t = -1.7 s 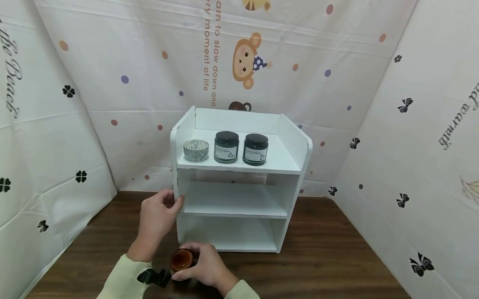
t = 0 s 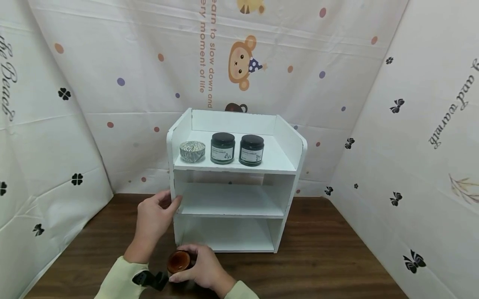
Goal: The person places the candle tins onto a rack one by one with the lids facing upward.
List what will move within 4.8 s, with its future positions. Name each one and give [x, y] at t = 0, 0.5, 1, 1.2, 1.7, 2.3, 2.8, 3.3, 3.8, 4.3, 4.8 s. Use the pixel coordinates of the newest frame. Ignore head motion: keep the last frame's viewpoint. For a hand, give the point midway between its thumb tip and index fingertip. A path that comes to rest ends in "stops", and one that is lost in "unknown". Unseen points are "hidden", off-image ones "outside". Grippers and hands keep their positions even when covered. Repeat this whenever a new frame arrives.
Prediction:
amber candle jar with black lid: [180, 265] [180, 265] [180, 266] [180, 265] [180, 266] [180, 267] [182, 270] [185, 269] [190, 268] [197, 265] [204, 260]
right hand: [172, 268] [172, 268] [173, 267] [173, 267] [173, 267] [173, 269] [175, 271] [179, 270] [184, 270] [192, 267] [199, 262]

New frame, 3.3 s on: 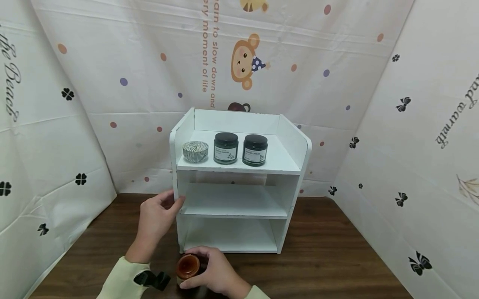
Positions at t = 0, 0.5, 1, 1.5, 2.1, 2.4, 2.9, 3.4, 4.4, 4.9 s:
amber candle jar with black lid: [189, 270] [194, 269] [200, 266] [207, 261] [211, 258] [213, 257] [218, 252] [218, 249] [216, 244] [217, 241]
right hand: [182, 271] [188, 271] [195, 267] [202, 263] [206, 259] [208, 258] [213, 252] [217, 247] [218, 240] [221, 239]

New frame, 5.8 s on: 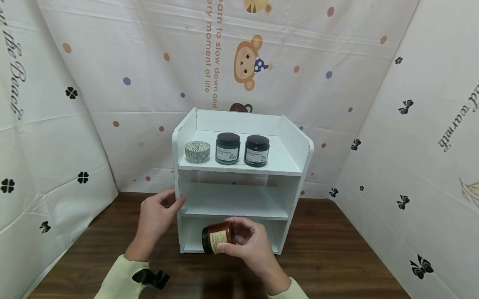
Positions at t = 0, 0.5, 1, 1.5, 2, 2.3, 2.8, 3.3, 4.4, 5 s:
amber candle jar with black lid: [219, 238] [218, 237] [219, 236] [219, 236] [221, 234] [221, 233] stops

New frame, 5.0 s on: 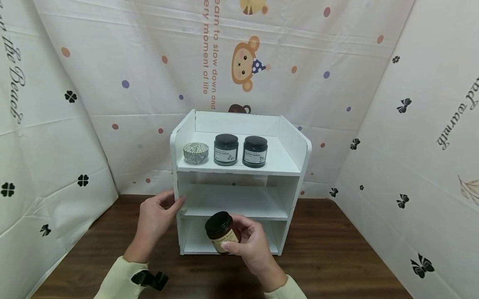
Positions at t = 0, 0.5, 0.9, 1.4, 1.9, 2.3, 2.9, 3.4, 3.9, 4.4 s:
amber candle jar with black lid: [223, 232] [225, 230] [227, 229] [227, 228] [227, 228] [229, 227] [243, 216] [252, 205] [261, 194] [270, 182]
right hand: [222, 233] [225, 230] [227, 229] [227, 229] [227, 229] [230, 228] [243, 217] [255, 206] [263, 194] [273, 182]

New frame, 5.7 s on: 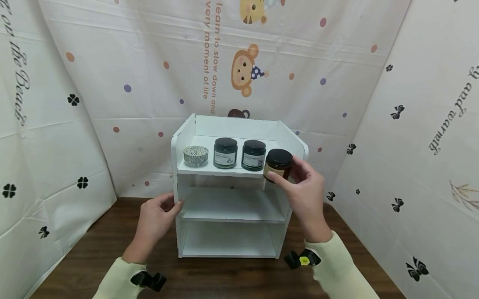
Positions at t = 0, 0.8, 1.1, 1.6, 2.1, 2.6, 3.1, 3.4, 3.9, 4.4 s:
amber candle jar with black lid: [278, 166] [278, 162] [279, 162] [278, 159] [279, 158] [279, 157] [278, 155] [278, 156] [278, 156] hidden
right hand: [280, 164] [282, 160] [279, 160] [280, 158] stops

